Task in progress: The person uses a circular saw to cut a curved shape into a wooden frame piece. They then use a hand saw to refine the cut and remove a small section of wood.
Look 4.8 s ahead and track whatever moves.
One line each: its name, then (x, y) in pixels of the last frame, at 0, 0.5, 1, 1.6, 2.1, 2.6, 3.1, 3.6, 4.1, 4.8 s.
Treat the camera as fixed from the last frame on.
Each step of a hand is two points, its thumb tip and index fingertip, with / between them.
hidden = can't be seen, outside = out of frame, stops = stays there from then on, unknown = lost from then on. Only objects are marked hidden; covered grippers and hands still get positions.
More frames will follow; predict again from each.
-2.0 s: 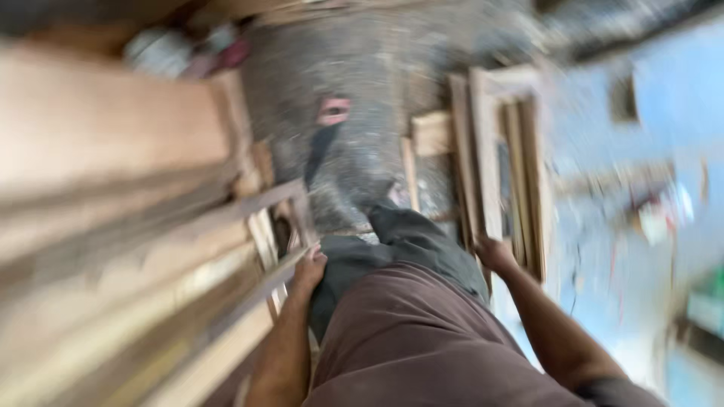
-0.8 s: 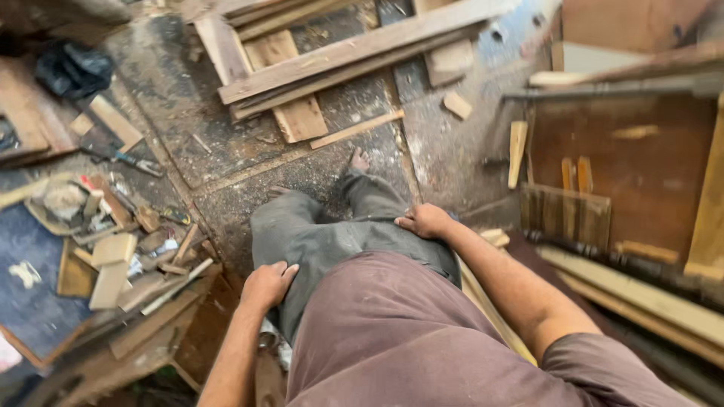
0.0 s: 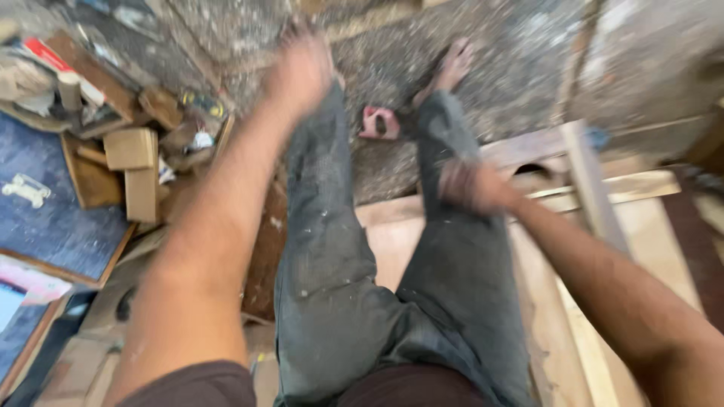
hand saw with red handle: (377, 153) (377, 153) (414, 140) outside outside outside outside hidden hidden outside
left hand: (330, 85)/(322, 77) outside outside outside outside outside outside outside outside outside
right hand: (459, 187)/(455, 182) (421, 131)/(430, 139) (391, 126)/(387, 143) outside outside outside (590, 52)/(608, 48) outside outside outside

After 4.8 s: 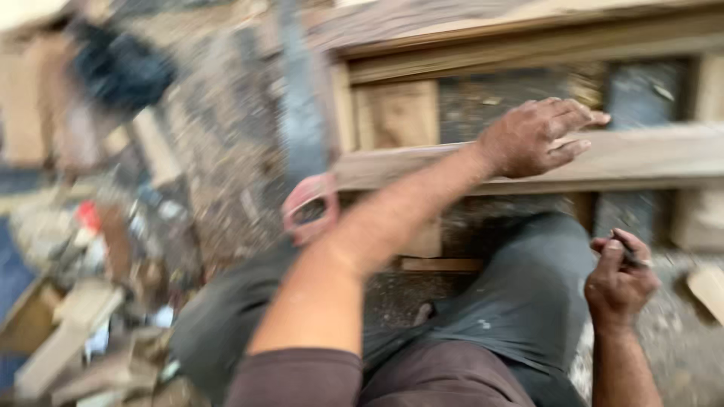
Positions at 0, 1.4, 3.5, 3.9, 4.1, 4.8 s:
hand saw with red handle: (303, 130) (295, 157) (298, 139) (307, 142) (305, 145) (301, 146)
blue pencil: (628, 251) (435, 121) (317, 32) (337, 127) (329, 159) (373, 215)
left hand: (578, 141)/(590, 107) (297, 121)/(288, 95) (311, 107)/(290, 82) (315, 108)/(295, 84) (316, 105)/(293, 80) (309, 107)/(287, 81)
right hand: (610, 241)/(605, 240) (425, 132)/(426, 126) (315, 21)/(319, 18) (334, 124)/(340, 121) (334, 167)/(335, 156) (378, 219)/(379, 210)

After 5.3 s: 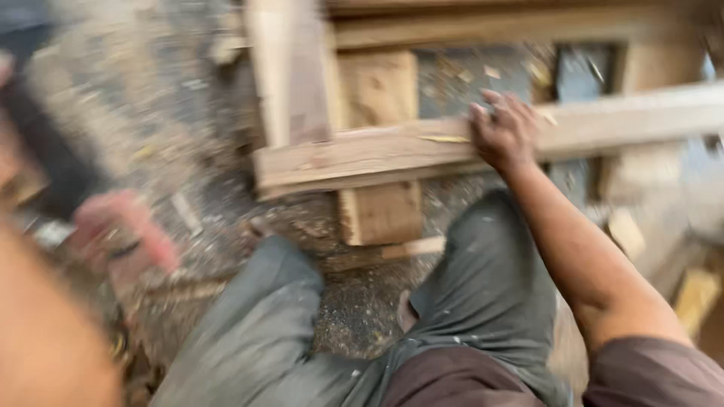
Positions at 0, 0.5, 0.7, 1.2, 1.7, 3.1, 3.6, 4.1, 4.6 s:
hand saw with red handle: (203, 153) (111, 186) outside outside outside outside outside outside outside
blue pencil: (412, 166) (461, 125) (491, 126) (666, 188) outside hidden hidden hidden hidden
right hand: (484, 109)/(486, 101) (449, 143)/(461, 131) (447, 146)/(483, 133) outside outside unknown

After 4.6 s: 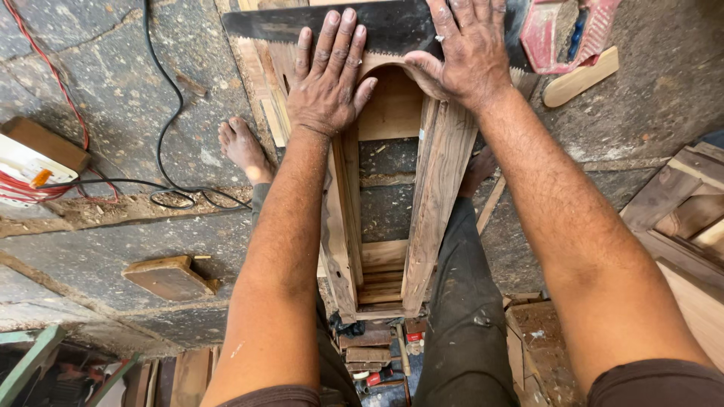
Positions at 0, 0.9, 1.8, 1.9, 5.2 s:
hand saw with red handle: (402, 28) (400, 21) (423, 13) (425, 13) (404, 21)
left hand: (384, 68)/(366, 9) (389, 66)/(367, 1) (383, 58)/outside (383, 59)/outside (378, 59)/(385, 6)
right hand: (407, 60)/outside (407, 57)/outside outside (487, 23)/outside outside

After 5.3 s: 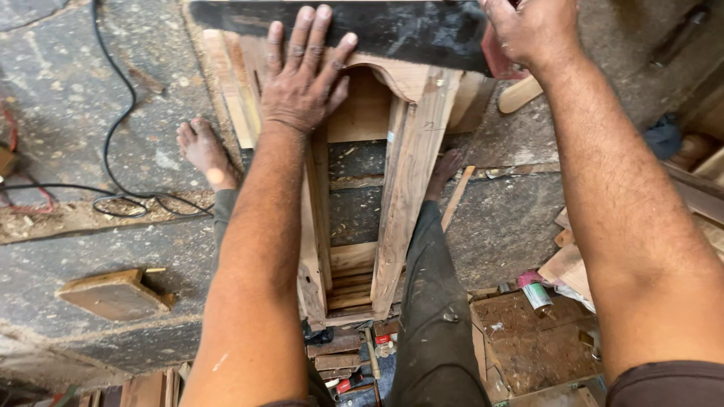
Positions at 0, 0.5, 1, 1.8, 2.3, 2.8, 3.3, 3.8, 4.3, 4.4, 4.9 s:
hand saw with red handle: (390, 32) (394, 32) (390, 34) (544, 128) (542, 154) (529, 159) (529, 159) (529, 159) hidden hidden hidden
blue pencil: hidden hidden hidden hidden hidden (469, 80) (477, 86) (452, 88) hidden hidden hidden
left hand: (353, 66)/(362, 17) (345, 69)/(360, 20) (343, 70)/(353, 24) (329, 77)/(306, 13) (325, 66)/outside (354, 75)/(331, 4) (377, 69)/(360, 13) (352, 56)/outside (329, 36)/outside (333, 37)/outside (363, 40)/outside

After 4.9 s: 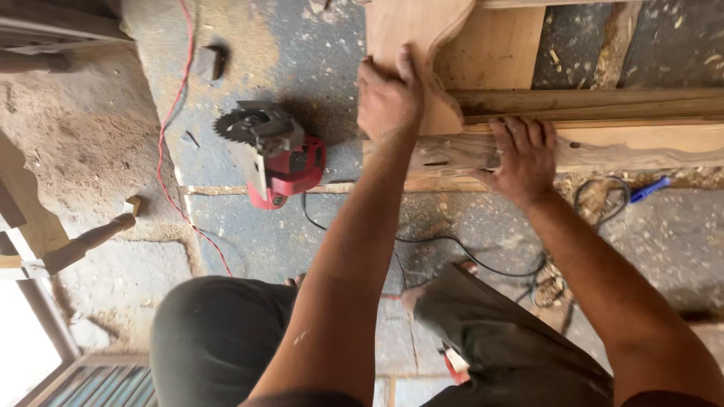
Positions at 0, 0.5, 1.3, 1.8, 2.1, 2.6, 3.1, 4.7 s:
red circular saw: (275, 156) (275, 156) (275, 156) (262, 151) (264, 192) (443, 227) (388, 101) (420, 28)
left hand: (405, 51)/(364, 60) (386, 41)/(373, 39) (130, 8)/(142, 29) outside outside (265, 75)/(250, 72) (389, 128)/(386, 125) (417, 124)/(408, 130)
right hand: (461, 168)/(493, 118) (450, 177)/(482, 112) (341, 171)/(333, 172) (287, 126)/(273, 120) (285, 178)/(287, 171) (456, 249)/(478, 215) (404, 96)/(416, 74) (458, 7)/(462, 2)

